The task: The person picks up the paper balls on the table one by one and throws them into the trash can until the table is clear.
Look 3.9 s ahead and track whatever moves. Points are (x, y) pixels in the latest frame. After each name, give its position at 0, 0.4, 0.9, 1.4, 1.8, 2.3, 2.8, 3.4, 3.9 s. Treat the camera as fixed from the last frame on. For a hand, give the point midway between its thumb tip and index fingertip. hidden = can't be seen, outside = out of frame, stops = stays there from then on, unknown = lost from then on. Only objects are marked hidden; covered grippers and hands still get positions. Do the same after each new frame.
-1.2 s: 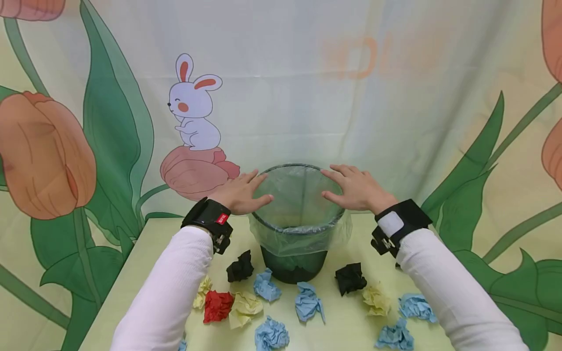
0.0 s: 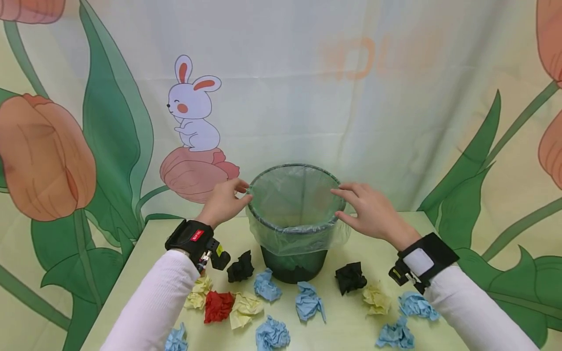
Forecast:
right hand: (322, 200) (325, 209) (333, 224) (329, 240) (319, 253) (303, 275) (292, 289) stops

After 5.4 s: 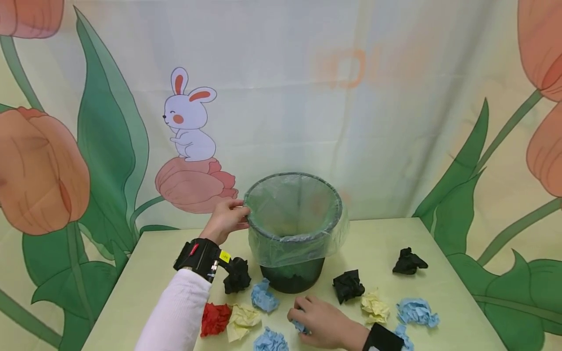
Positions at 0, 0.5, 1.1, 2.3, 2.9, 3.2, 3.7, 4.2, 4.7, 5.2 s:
blue crumpled paper ball: (301, 323) (296, 313) (293, 295) (291, 237) (296, 212) (297, 202) (302, 188) (304, 188) (302, 195) hidden
right hand: (286, 310) (281, 302) (278, 288) (277, 234) (282, 212) (282, 202) (287, 189) stops

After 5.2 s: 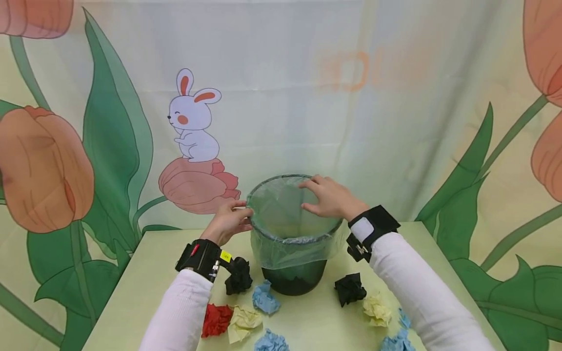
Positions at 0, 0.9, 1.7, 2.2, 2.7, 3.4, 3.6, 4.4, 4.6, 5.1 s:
blue crumpled paper ball: (398, 343) (398, 343) (398, 343) (398, 343) (398, 343) (398, 343) (398, 343) (386, 339) (380, 339) (378, 336)
right hand: (293, 194) (325, 196) (333, 220) (333, 244) (343, 273) (355, 315) (357, 324) (352, 330) (353, 328) (356, 325)

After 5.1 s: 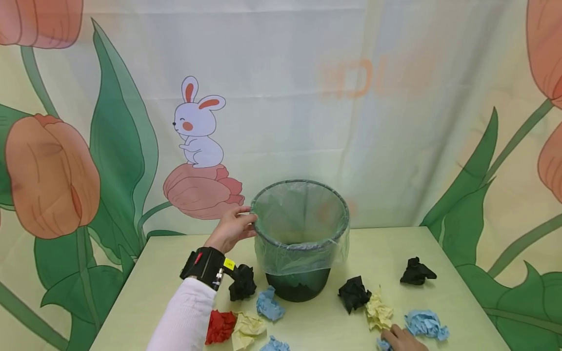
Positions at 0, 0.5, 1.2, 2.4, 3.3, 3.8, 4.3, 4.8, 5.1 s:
blue crumpled paper ball: (385, 344) (382, 321) (377, 276) (367, 224) (361, 193) (347, 185) (329, 187) (314, 193) (310, 198)
right hand: (362, 332) (362, 309) (357, 265) (350, 221) (346, 194) (333, 187) (315, 187) (301, 192) (296, 198)

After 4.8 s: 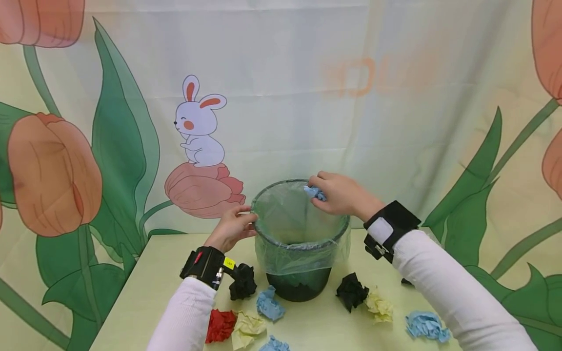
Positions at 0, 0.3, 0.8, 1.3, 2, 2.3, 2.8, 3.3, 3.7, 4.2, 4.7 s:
blue crumpled paper ball: (314, 193) (310, 198) (313, 201) (314, 217) hidden hidden hidden hidden hidden hidden hidden
right hand: (302, 192) (297, 197) (299, 200) (299, 203) (315, 204) (329, 205) (345, 211) (347, 229) (350, 243) (354, 265) (353, 280)

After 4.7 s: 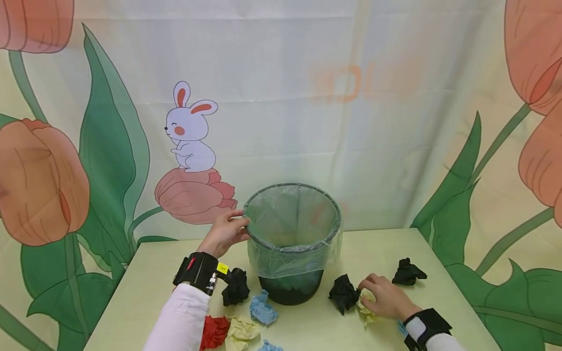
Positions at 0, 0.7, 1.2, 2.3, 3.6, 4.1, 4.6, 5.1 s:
yellow crumpled paper ball: (367, 310) (364, 308) (362, 315) (364, 288) (359, 237) (354, 222) (353, 210) (346, 200)
right hand: (345, 282) (342, 296) (345, 302) (349, 278) (344, 232) (341, 220) (340, 209) (333, 200)

